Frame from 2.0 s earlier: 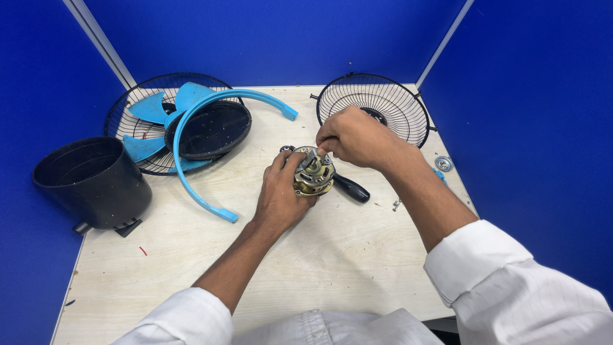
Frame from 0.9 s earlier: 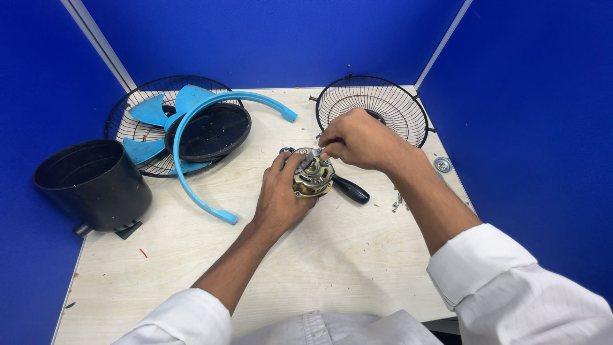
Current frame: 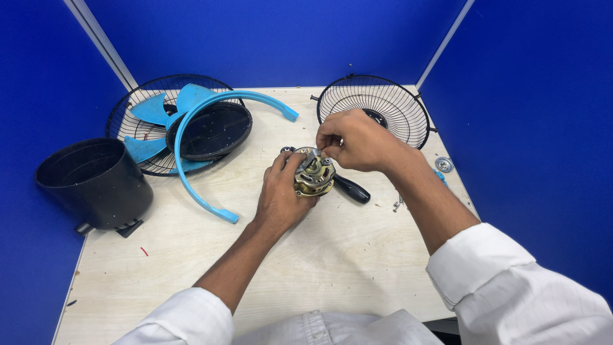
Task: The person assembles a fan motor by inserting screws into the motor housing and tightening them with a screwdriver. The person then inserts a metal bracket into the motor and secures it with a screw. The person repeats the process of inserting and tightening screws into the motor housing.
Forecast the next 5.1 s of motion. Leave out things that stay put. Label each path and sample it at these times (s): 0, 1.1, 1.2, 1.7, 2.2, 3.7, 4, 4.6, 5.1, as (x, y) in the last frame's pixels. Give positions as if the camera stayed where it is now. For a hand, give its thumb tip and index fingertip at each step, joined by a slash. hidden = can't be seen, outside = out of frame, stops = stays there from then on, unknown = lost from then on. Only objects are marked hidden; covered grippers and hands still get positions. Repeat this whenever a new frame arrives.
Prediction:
small metal screw: (321, 153) (327, 155) (328, 157) (338, 160) hidden (314, 150) stops
right hand: (330, 151)/(325, 149) (332, 153)/(343, 151) (332, 155)/(343, 153) (339, 164)/(337, 161) (327, 172)/(328, 172) (319, 149)/(310, 144) (322, 147)/(312, 147) (321, 149)/(316, 146) (317, 147)/(312, 143)

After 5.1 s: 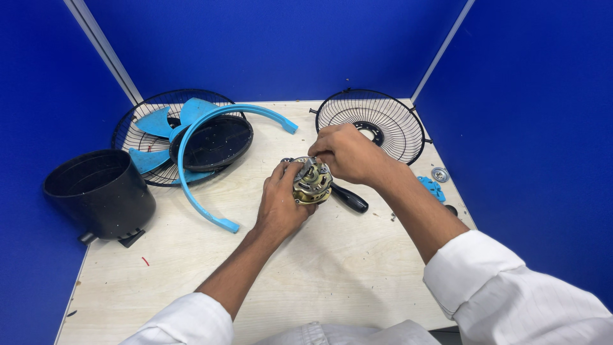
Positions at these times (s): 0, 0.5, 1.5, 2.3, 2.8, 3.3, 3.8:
small metal screw: (314, 158) (315, 162) (315, 161) (460, 217) hidden hidden hidden
right hand: (318, 157)/(313, 153) (319, 157)/(316, 156) (314, 160)/(322, 157) (439, 215)/(444, 213) (438, 220)/(438, 213) (417, 225)/(416, 218) (424, 219)/(422, 209)

